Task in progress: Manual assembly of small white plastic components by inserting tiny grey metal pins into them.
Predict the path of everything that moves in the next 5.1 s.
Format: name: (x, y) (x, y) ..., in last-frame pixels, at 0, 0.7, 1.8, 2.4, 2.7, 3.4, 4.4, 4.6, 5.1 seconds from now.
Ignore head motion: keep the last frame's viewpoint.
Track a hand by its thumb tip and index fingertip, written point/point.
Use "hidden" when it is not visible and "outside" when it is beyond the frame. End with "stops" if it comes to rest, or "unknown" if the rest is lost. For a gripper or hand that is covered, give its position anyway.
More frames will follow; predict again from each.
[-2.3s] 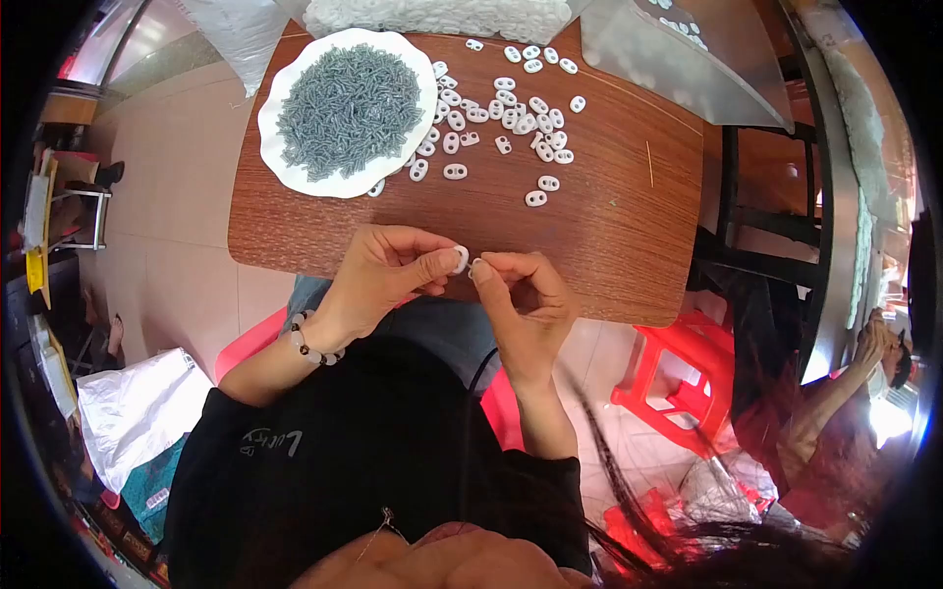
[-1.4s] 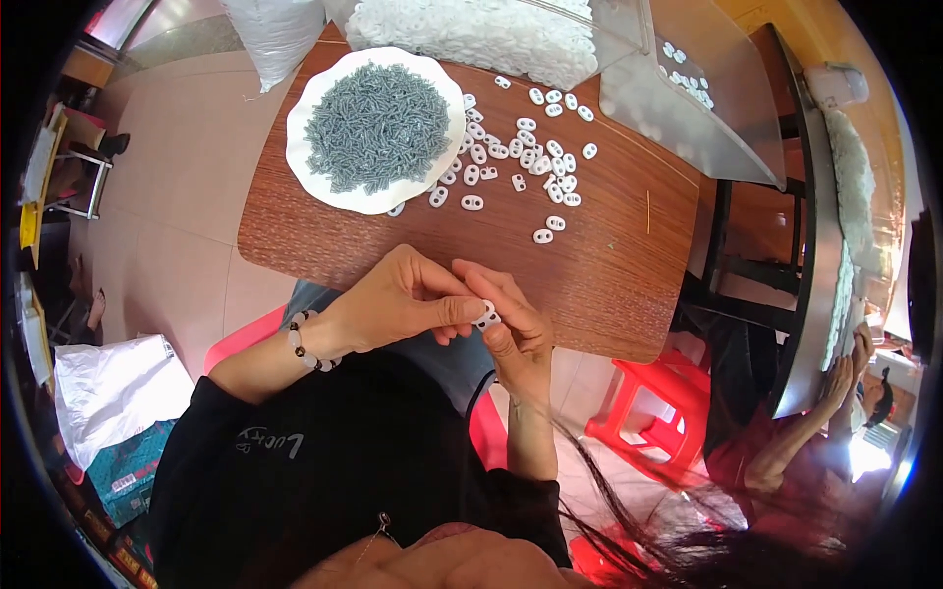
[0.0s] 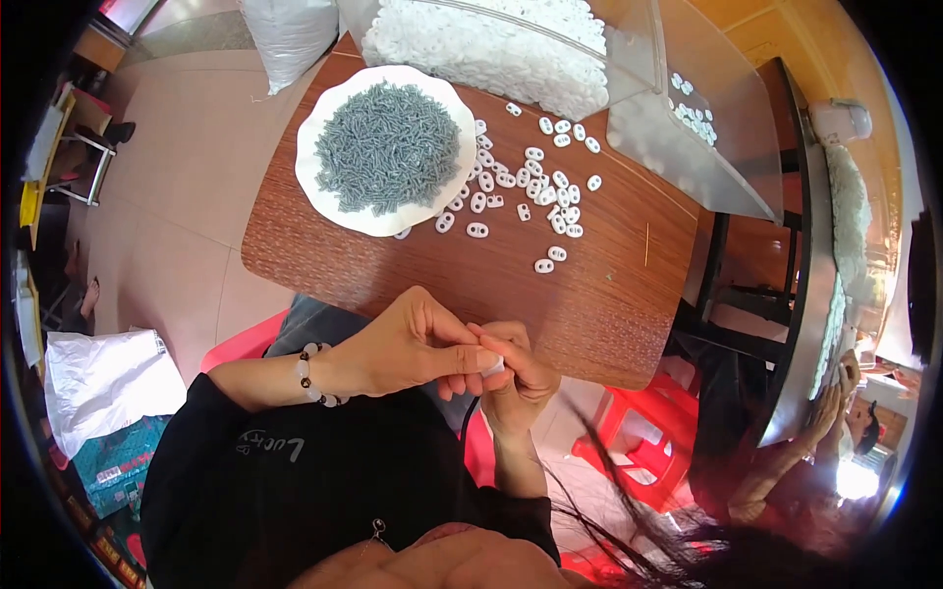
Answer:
white oval two-hole plastic housing: (492, 365) (503, 314) (694, 75) hidden hidden hidden hidden hidden hidden
small white plastic insert: (523, 212) (523, 212) (523, 212) (523, 212) (523, 212) (522, 206) (464, 299) (492, 305) (501, 306)
left hand: (491, 356)/(491, 375) (497, 303)/(502, 328) (691, 89)/(655, 82) (672, 96)/(655, 88) (675, 100)/(671, 99) (430, 315)/(439, 312) (451, 302)/(453, 311) (402, 239)/(399, 232) (378, 176)/(374, 167)
right hand: (496, 381)/(479, 338) (524, 331)/(490, 287) (578, 287)/(550, 265) (574, 285)/(546, 269) (575, 283)/(545, 268) (533, 213)/(532, 196) (470, 305)/(475, 293) (497, 307)/(502, 290) (506, 306)/(508, 297)

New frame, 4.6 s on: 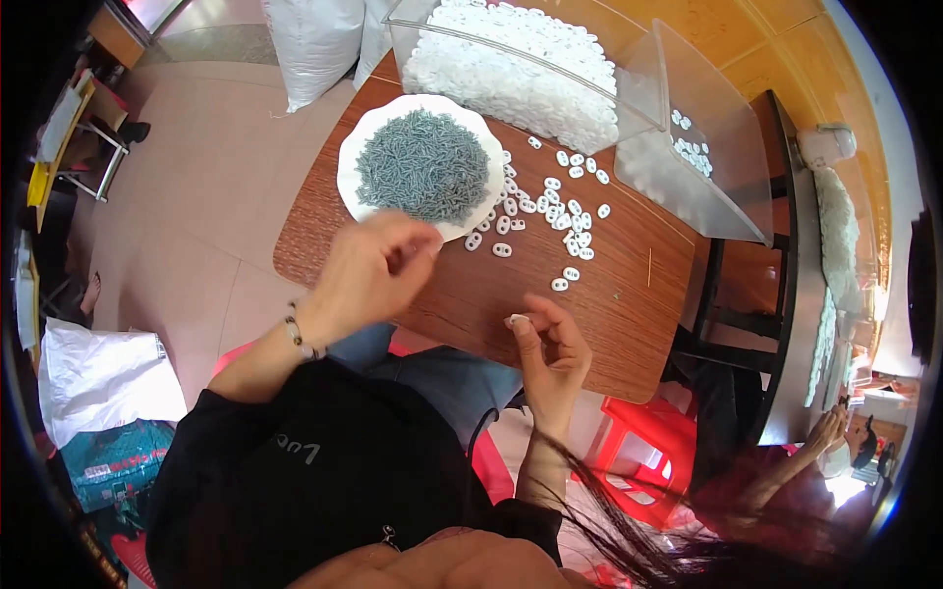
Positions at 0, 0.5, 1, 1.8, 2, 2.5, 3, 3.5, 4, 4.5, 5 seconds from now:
small white plastic insert: (514, 320) (523, 320) (521, 308) (503, 309) stops
left hand: (437, 255)/(434, 249) (413, 199)/(410, 190) (420, 181)/(415, 179) (489, 299)/(479, 311) (488, 300)/(479, 310) (485, 300)/(477, 306) (486, 299)/(477, 307) (489, 300)/(478, 311) (486, 296)/(487, 311) (486, 306)/(480, 315) (483, 306)/(477, 315)
right hand: (518, 322)/(522, 307) (527, 321)/(528, 313) (524, 309)/(526, 302) (510, 313)/(510, 298) stops

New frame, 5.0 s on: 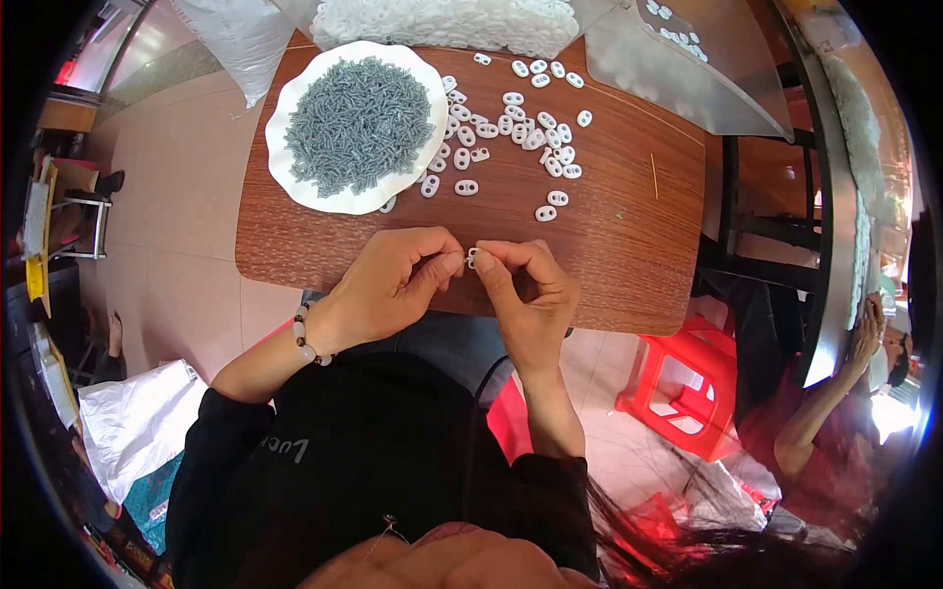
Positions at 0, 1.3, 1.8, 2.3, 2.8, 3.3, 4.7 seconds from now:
small white plastic insert: (473, 258) (478, 253) (515, 250) (560, 270) (561, 268) (563, 267) (525, 260)
tiny grey metal spring pin: (464, 259) (469, 255) (503, 248) (550, 266) (551, 265) (553, 263) (515, 258)
white oval two-hole plastic housing: hidden hidden hidden hidden (562, 131) hidden (495, 240)
left hand: (455, 259)/(453, 270) (457, 245)/(461, 268) (463, 230)/(473, 225) (555, 169)/(565, 143) (555, 178)/(560, 164) (478, 238)/(509, 228) (496, 250)/(486, 245)
right hand: (482, 259)/(484, 248) (487, 255)/(489, 246) (521, 255)/(522, 243) (565, 273)/(569, 260) (568, 273)/(572, 259) (568, 271)/(572, 256) (533, 264)/(536, 250)

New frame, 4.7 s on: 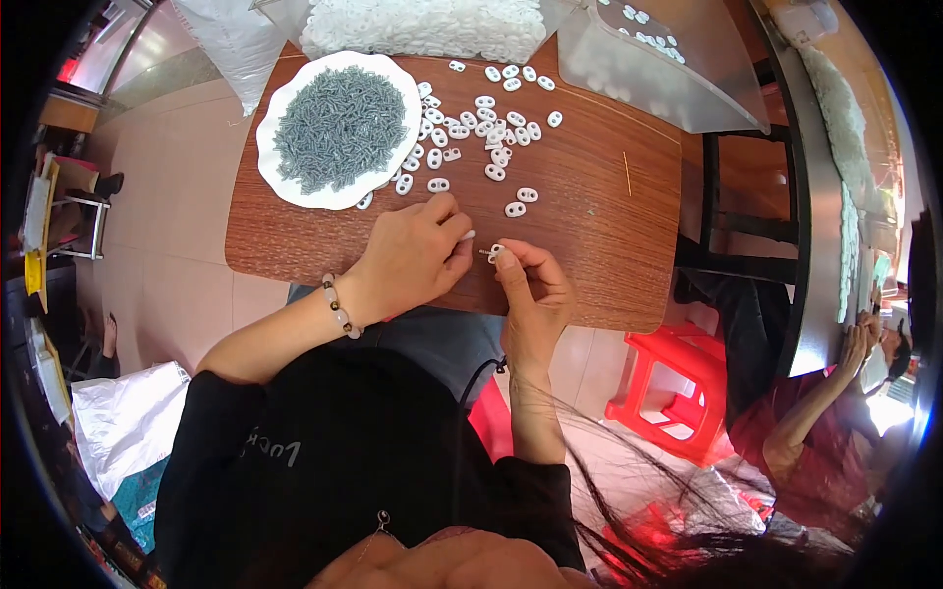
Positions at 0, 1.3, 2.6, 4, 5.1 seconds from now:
small white plastic insert: (495, 253) (497, 270) (486, 270) (471, 315) hidden
white oval two-hole plastic housing: (467, 236) (467, 260) (466, 265) (464, 309) (461, 333)
left hand: (467, 245)/(458, 240) (458, 250)/(471, 261) (461, 258)/(468, 262) (465, 301)/(457, 324) (455, 325)/(460, 342)
right hand: (503, 257)/(506, 244) (507, 273)/(519, 250) (493, 274)/(503, 254) (467, 335)/(458, 275) (456, 353)/(453, 304)

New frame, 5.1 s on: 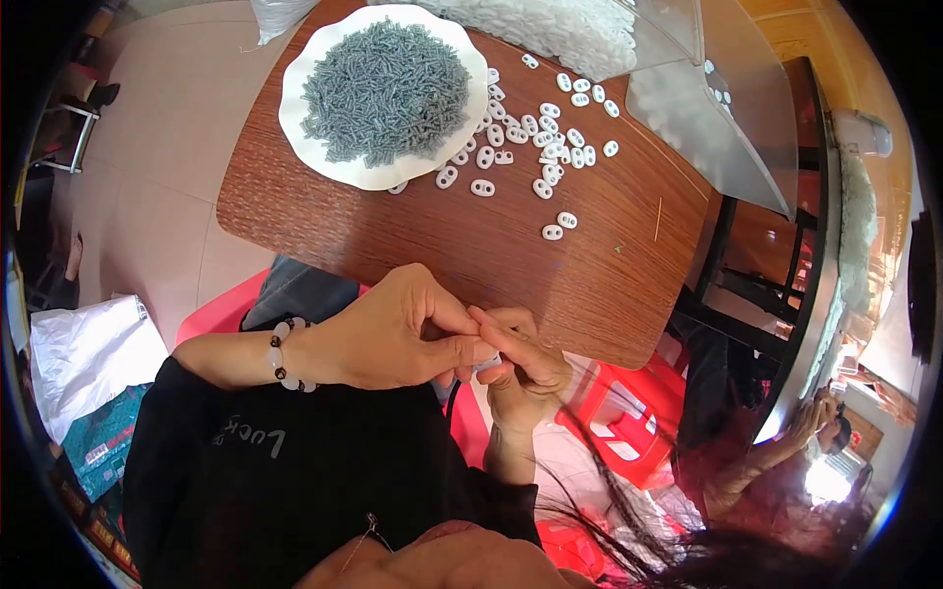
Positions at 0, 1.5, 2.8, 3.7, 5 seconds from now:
white oval two-hole plastic housing: hidden hidden hidden (529, 189) (485, 228)
left hand: (484, 353)/(483, 368) (670, 208)/(635, 197) (420, 261)/(432, 261) (510, 212)/(514, 184) (355, 121)/(360, 100)
right hand: (482, 383)/(481, 326) (596, 303)/(567, 280) (577, 195)/(580, 183) (543, 199)/(548, 200) (546, 268)/(554, 252)

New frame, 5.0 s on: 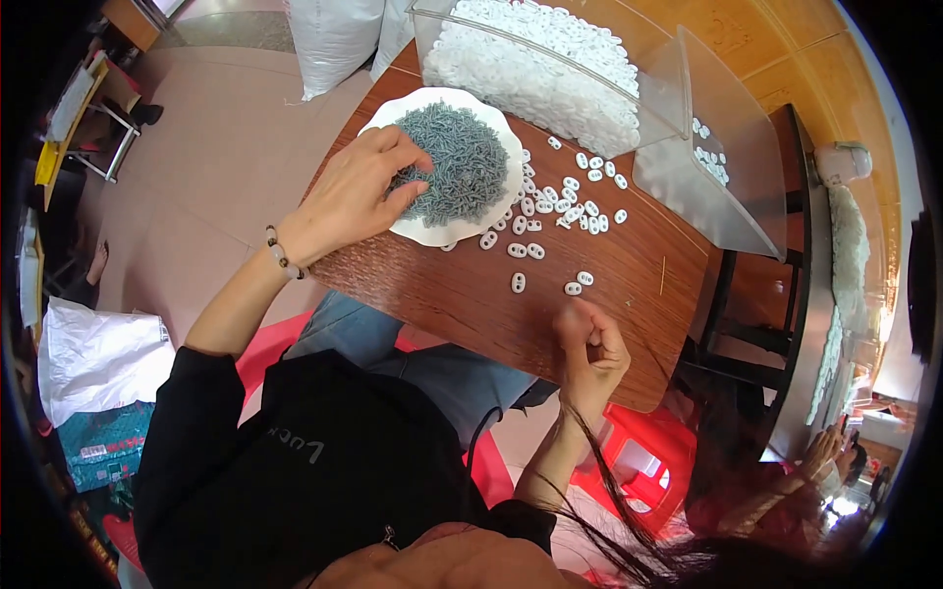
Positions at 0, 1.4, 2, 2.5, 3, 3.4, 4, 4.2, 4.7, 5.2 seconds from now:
small white plastic insert: hidden (565, 309) hidden hidden hidden hidden hidden (520, 324) (519, 332) (514, 332)
tiny grey metal spring pin: hidden hidden hidden (469, 193) (468, 194) (503, 275) (507, 317) (507, 316) (511, 330) (507, 328)
left hand: (418, 186)/(422, 169) (444, 179)/(439, 176) (456, 187)/(454, 183) (451, 195)/(453, 187) (454, 190)/(454, 195) (495, 271)/(497, 282) (499, 312)/(499, 325) (498, 310)/(497, 318) (505, 325)/(500, 330) (501, 325)/(496, 329)
right hand: (568, 316)/(574, 304) (568, 308)/(571, 290) (520, 220)/(511, 210) (478, 194)/(471, 201) (483, 204)/(488, 194) (511, 284)/(516, 279) (513, 327)/(517, 320) (521, 326)/(524, 308) (524, 334)/(526, 319) (518, 336)/(523, 322)

